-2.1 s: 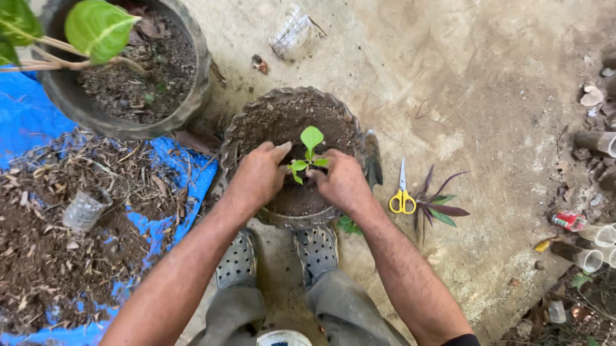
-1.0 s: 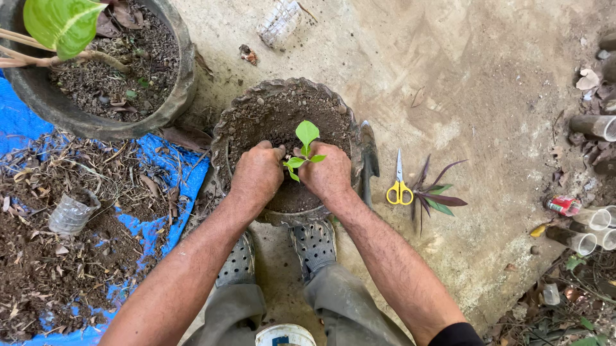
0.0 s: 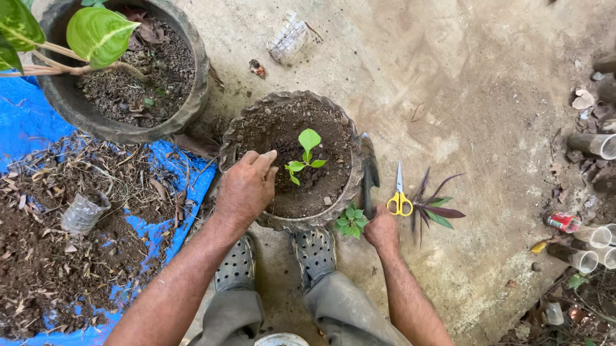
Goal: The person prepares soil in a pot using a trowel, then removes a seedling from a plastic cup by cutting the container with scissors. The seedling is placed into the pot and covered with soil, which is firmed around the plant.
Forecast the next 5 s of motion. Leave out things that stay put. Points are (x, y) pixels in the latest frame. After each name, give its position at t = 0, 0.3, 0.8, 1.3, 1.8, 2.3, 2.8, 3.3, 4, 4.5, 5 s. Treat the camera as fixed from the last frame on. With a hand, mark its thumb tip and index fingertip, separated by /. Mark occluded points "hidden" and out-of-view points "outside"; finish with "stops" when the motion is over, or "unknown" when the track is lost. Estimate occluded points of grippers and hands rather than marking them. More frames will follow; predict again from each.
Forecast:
metal garden trowel with dark handle: (370, 178) (398, 179) (350, 171) (356, 170) (342, 153) (351, 162) (348, 168) (368, 173) (344, 161) (370, 159) (357, 221)
left hand: (276, 170)/(273, 153) (258, 151)/(259, 136) (248, 159)/(259, 125) (247, 165)/(263, 135) (247, 164)/(264, 136) (246, 164)/(263, 137) (250, 170)/(270, 141) (253, 174)/(275, 143) (251, 167)/(270, 140) (247, 166)/(262, 140) (248, 167)/(263, 140)
right hand: (362, 216)/(373, 210) (403, 221)/(411, 206) (373, 214)/(377, 182) (375, 206)/(377, 175) (374, 187)/(365, 157) (376, 201)/(371, 168) (374, 214)/(376, 181) (389, 223)/(394, 187) (376, 197)/(372, 169) (400, 190)/(397, 168) (411, 230)/(385, 214)

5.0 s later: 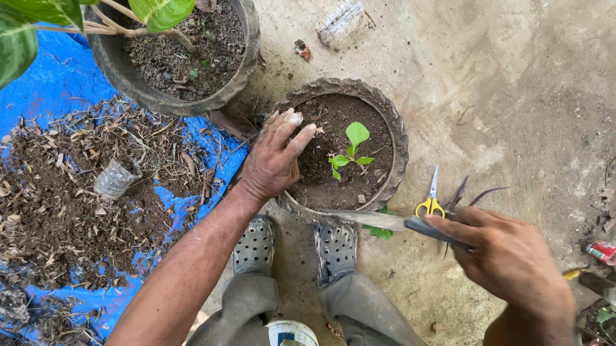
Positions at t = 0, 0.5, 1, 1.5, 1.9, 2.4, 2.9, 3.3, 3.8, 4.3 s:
metal garden trowel with dark handle: (395, 223) (393, 221) (403, 204) (371, 201) (361, 200) (400, 217) (367, 134) (358, 133) (372, 142) (399, 148)
left hand: (290, 152)/(312, 127) (290, 154)/(312, 129) (291, 152)/(311, 128) (295, 146)/(307, 128) (301, 152)/(305, 128) (304, 157)/(302, 126) (309, 169)/(297, 122) (310, 170)/(297, 122) (309, 170)/(297, 123) (309, 169)/(303, 126)
right hand: (453, 241)/(426, 220) (437, 240)/(422, 219) (451, 221)/(434, 203) (407, 238)/(398, 208) (390, 241)/(385, 206) (434, 247)/(425, 222) (414, 161)/(398, 141) (407, 151)/(390, 136) (421, 150)/(400, 141) (436, 184)/(430, 162)

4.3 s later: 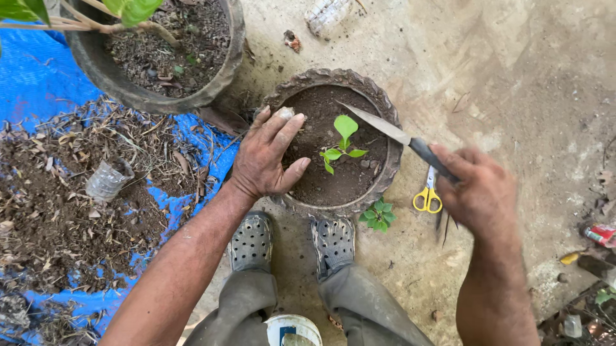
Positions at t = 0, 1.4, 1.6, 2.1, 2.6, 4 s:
metal garden trowel with dark handle: (400, 137) (324, 197) (332, 190) (351, 203) (396, 214) (442, 166)
left hand: (307, 162)/(300, 118) (282, 152)/(282, 113) (284, 152)/(284, 113) (295, 155)/(308, 126) (298, 177)/(310, 151) (287, 167)/(299, 145)
right hand: (439, 174)/(432, 152) (346, 248)/(348, 206) (359, 252)/(363, 209) (368, 256)/(374, 213) (436, 266)/(427, 222) (472, 218)/(476, 187)

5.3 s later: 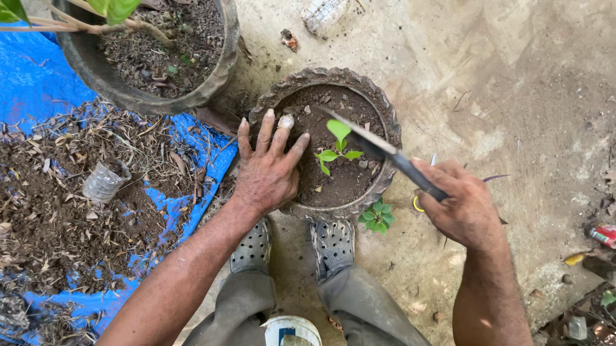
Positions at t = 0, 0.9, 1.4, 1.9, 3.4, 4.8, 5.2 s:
metal garden trowel with dark handle: (387, 150) (370, 136) (360, 142) (389, 172) (392, 156) (398, 232) (413, 213)
left hand: (291, 166)/(304, 136) (282, 163)/(283, 129) (282, 159)/(277, 123) (300, 171)/(292, 143) (322, 191)/(318, 167) (294, 175)/(295, 149) (292, 180)/(291, 152)
right hand: (422, 193)/(415, 161) (412, 175)/(398, 142) (409, 180)/(396, 147) (409, 219)/(415, 187) (404, 223)/(418, 192) (447, 286)/(442, 244) (460, 276)/(458, 238)

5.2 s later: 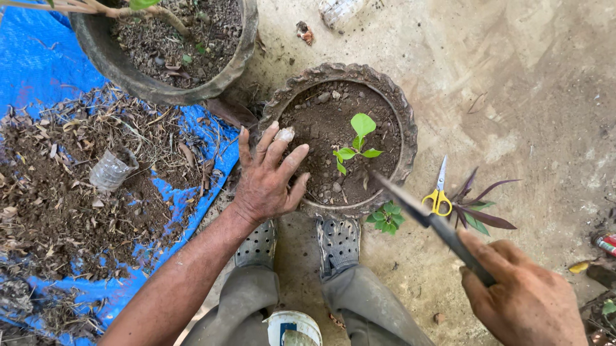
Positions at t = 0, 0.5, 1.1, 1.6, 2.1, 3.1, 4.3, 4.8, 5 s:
metal garden trowel with dark handle: (424, 214) (414, 214) (390, 217) (421, 198) (416, 203) (386, 113) stops
left hand: (304, 177)/(304, 149) (284, 163)/(287, 133) (289, 167)/(286, 124) (301, 172)/(303, 140) (323, 181)/(315, 144) (328, 194)/(327, 175) (298, 161)/(292, 149) (339, 216)/(337, 200) (340, 226)/(324, 211)
right hand: (470, 278)/(468, 240) (456, 271)/(452, 231) (430, 267)/(422, 224) (456, 245)/(456, 215) (456, 253)/(458, 220) (405, 175)/(416, 149) (358, 184)/(364, 179) (352, 201)/(345, 194) (349, 217)/(342, 215)

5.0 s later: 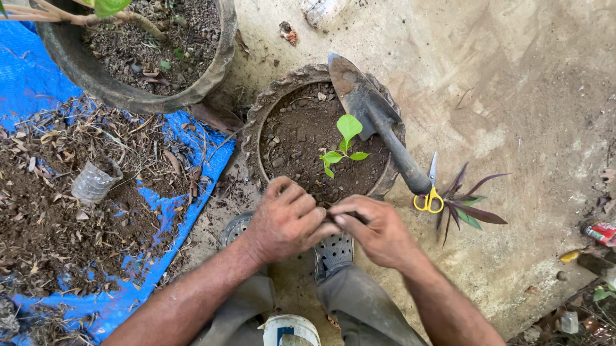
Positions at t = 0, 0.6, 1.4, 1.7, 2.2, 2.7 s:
metal garden trowel with dark handle: (373, 115) (373, 115) (373, 115) (373, 115) (438, 144) (408, 160)
left hand: (332, 230)/(315, 216) (286, 172)/(275, 171) (330, 231)/(316, 223) (292, 190)/(286, 183) (269, 165)/(245, 128) (270, 160)/(246, 130)
right hand: (341, 220)/(334, 218) (491, 149)/(501, 129) (392, 245)/(387, 243) (416, 154)/(434, 130) (420, 185)/(443, 162) (408, 180)/(418, 165)

